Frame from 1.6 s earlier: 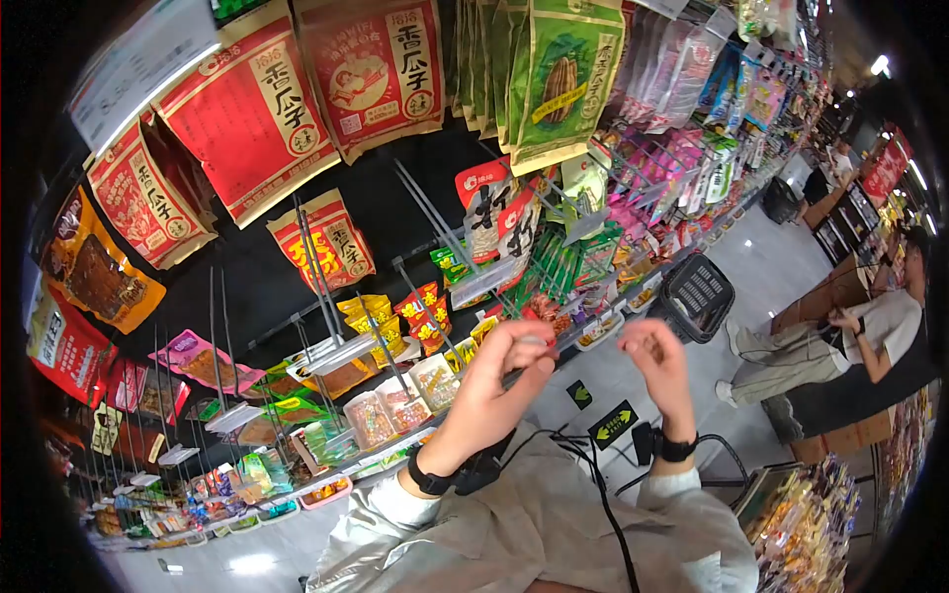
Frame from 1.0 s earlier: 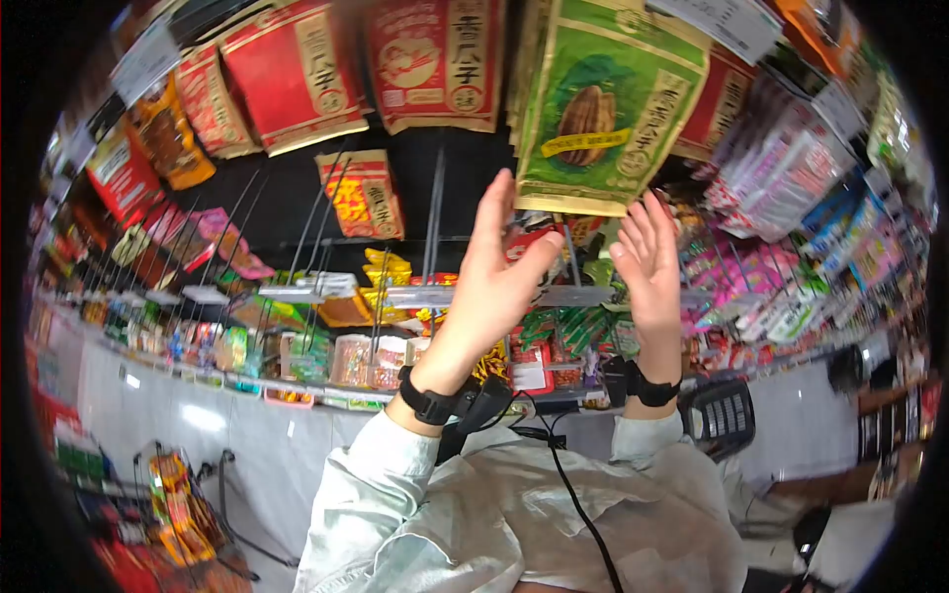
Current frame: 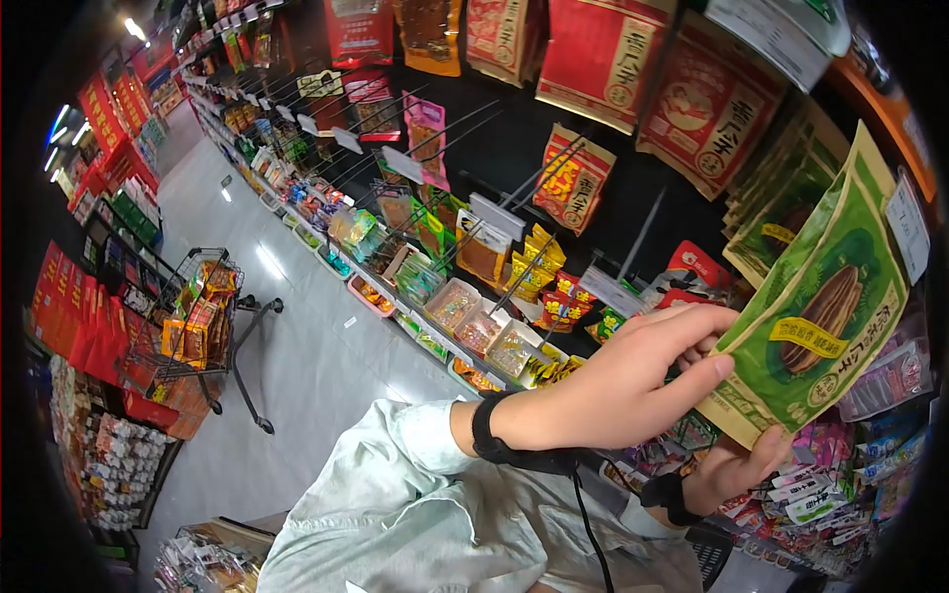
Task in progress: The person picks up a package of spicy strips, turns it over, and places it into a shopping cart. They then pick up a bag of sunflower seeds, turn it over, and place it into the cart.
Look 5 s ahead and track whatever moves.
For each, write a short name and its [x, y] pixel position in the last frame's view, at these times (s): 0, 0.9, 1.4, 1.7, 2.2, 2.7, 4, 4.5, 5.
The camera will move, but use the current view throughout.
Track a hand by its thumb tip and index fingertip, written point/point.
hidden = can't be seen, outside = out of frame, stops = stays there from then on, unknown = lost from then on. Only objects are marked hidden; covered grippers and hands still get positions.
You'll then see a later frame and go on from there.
green and gold sunflower seed bag: [816, 308] [332, 296] [250, 366] [240, 349] [244, 345] [212, 340] [182, 345] stops
left hand: [724, 370]/[739, 322] [291, 352]/[278, 317] [208, 375]/[229, 350] [196, 343]/[212, 322] [189, 333]/[200, 326] [151, 339]/[158, 335] [124, 337]/[129, 341] [129, 348]/[134, 345] [60, 305]/[64, 290]
right hand: [774, 433]/[790, 392] [314, 358]/[320, 325] [238, 393]/[224, 366] [226, 308]/[225, 293] [217, 295]/[218, 288] [166, 313]/[168, 303] [135, 301]/[135, 297] [139, 330]/[141, 326] [58, 294]/[62, 271]

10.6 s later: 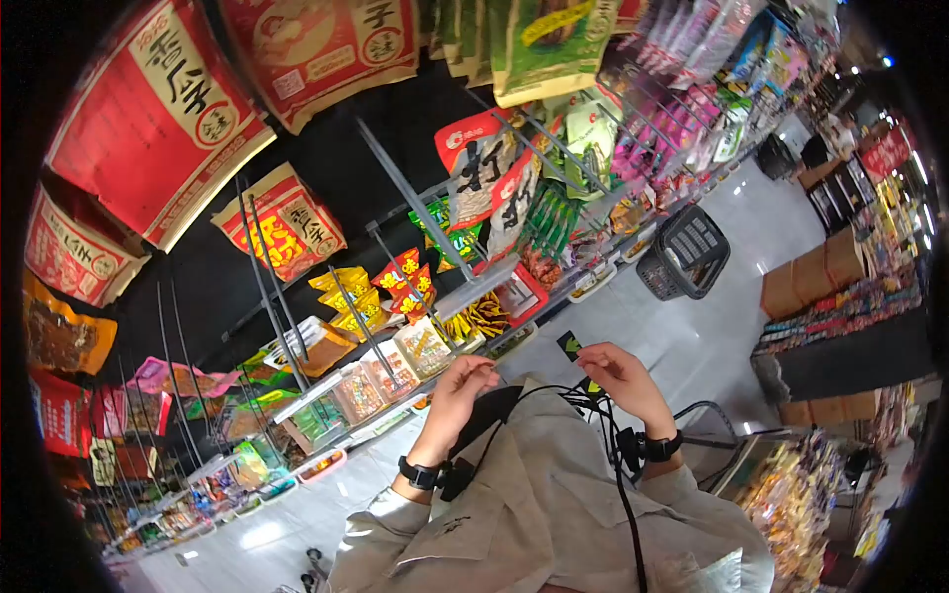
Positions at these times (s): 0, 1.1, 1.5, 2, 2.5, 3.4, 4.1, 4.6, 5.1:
pale green sunflower seed pouch: [590, 145] [596, 149] [621, 177] [640, 286] [475, 449] [328, 533] [354, 550] outside outside
left hand: [483, 370]/[492, 365] [590, 197]/[560, 178] [644, 219]/[616, 195] [644, 339]/[615, 322] [481, 526]/[441, 502] outside outside outside outside
right hand: [589, 370]/[583, 355] [621, 187]/[616, 170] [648, 227]/[631, 198] [669, 337]/[632, 291] [528, 504]/[489, 477] outside/[337, 588] outside outside outside

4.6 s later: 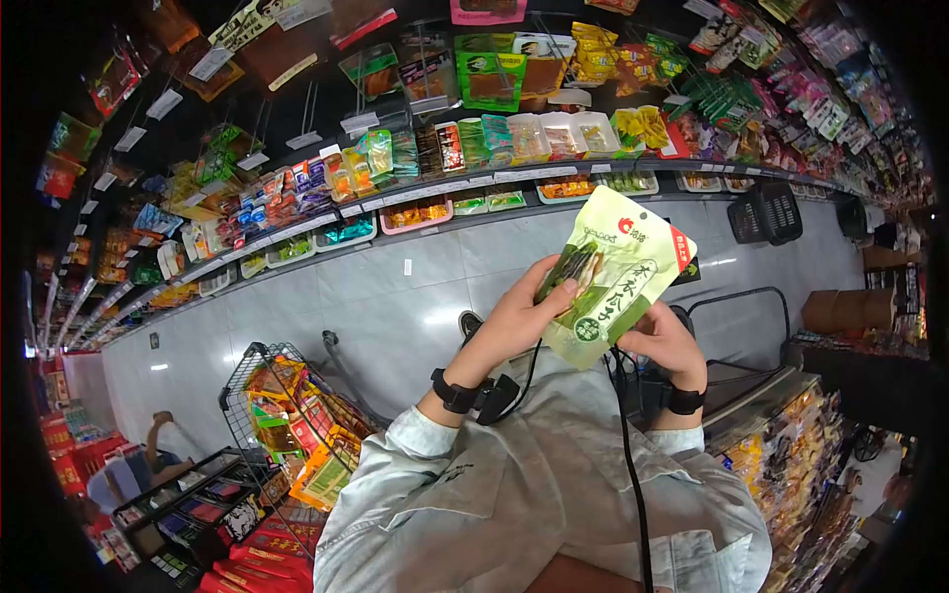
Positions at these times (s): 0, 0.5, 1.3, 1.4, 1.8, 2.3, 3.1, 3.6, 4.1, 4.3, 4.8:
pale green sunflower seed pouch: [611, 276] [572, 332] [343, 399] [314, 423] [281, 427] [281, 427] [281, 427] [281, 427] hidden hidden hidden
wire shopping cart: [297, 430] [297, 430] [297, 430] [297, 430] [311, 455] [303, 434] [321, 407] [311, 380] [329, 357] [363, 334] [668, 137]
left hand: [572, 283]/[568, 261] [554, 399]/[539, 367] [287, 509]/[292, 502] [278, 520]/[278, 511] [318, 461]/[315, 456] [337, 432]/[346, 435] [358, 397]/[367, 397] [368, 368]/[369, 375] [371, 331]/[361, 337] [386, 301]/[379, 317] [476, 202]/[459, 198]
right hand: [615, 343]/[606, 296] [599, 428]/[590, 383] [322, 488]/[327, 479] [309, 502]/[311, 491] [335, 488]/[331, 475] [556, 421]/[546, 407] [580, 311]/[571, 296] [547, 247]/[537, 236] [644, 223]/[633, 211] [678, 222]/[668, 209] [711, 216]/[703, 208]

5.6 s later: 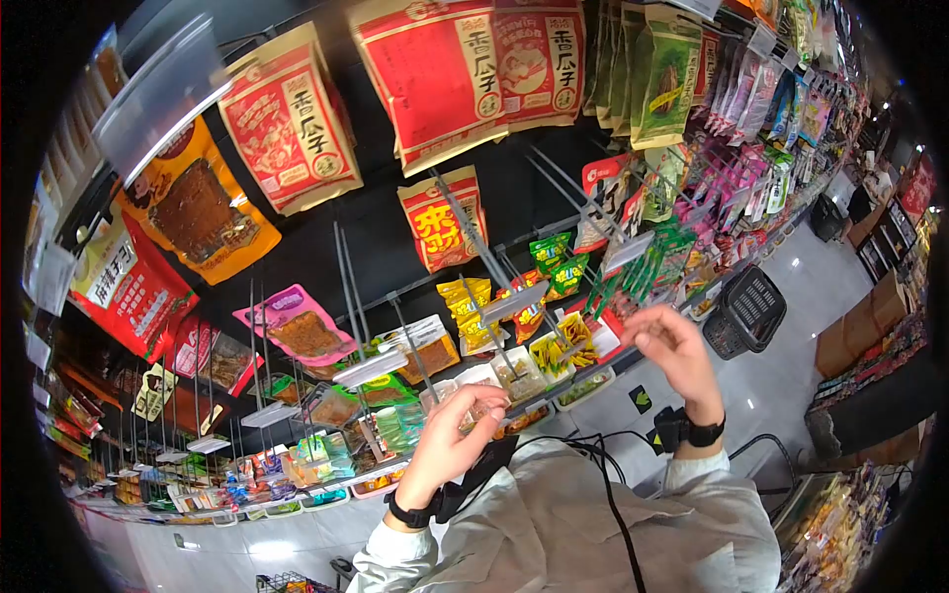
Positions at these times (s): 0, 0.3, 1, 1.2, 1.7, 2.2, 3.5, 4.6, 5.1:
green and gold sunflower seed bag: [666, 82] [666, 82] [671, 83] [688, 100] [677, 137] [649, 159] [517, 553] [375, 561] outside
left hand: [499, 414]/[501, 397] [620, 313]/[619, 279] [681, 135]/[630, 112] [697, 137]/[679, 123] [725, 171]/[689, 147] [724, 199]/[685, 170] [549, 541]/[550, 507] outside outside
right hand: [636, 341]/[629, 325] [692, 229]/[690, 213] [704, 146]/[695, 118] [721, 147]/[707, 131] [752, 188]/[738, 158] [752, 208]/[737, 182] [580, 471]/[559, 486] [310, 564]/[311, 564] [284, 586]/[280, 581]

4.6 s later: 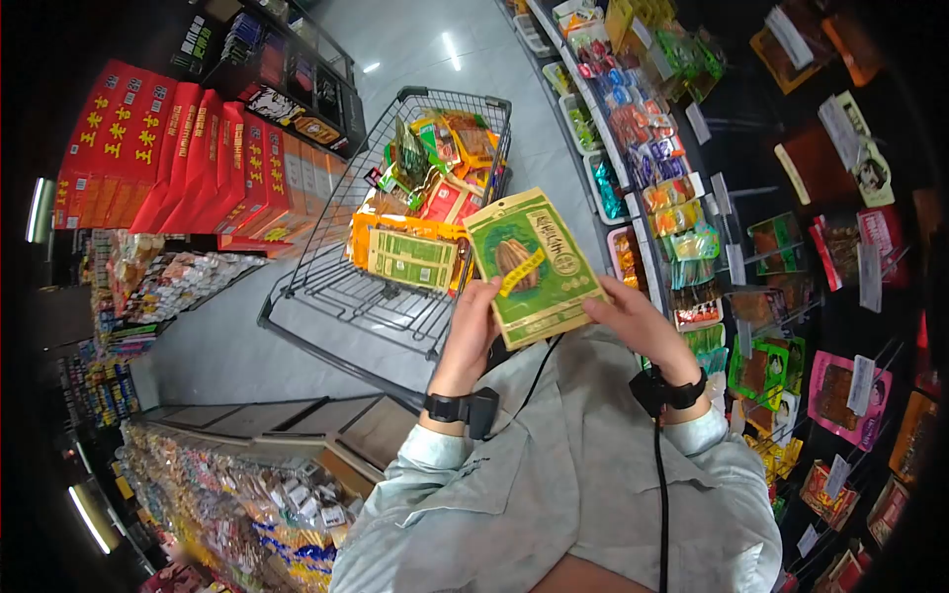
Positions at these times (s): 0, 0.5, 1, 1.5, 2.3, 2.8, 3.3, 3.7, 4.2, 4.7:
green and gold sunflower seed bag: [534, 267] [418, 196] [418, 196] [418, 196] hidden hidden hidden hidden hidden hidden
left hand: [491, 279]/[500, 287] [408, 200]/[422, 210] [591, 245]/[594, 255] [652, 492]/[649, 495] [713, 551]/[708, 552] [733, 570]/[729, 571] outside unknown
right hand: [586, 306]/[575, 285] [544, 263]/[543, 239] [632, 451]/[646, 427] [619, 565]/[632, 553] outside outside outside unknown

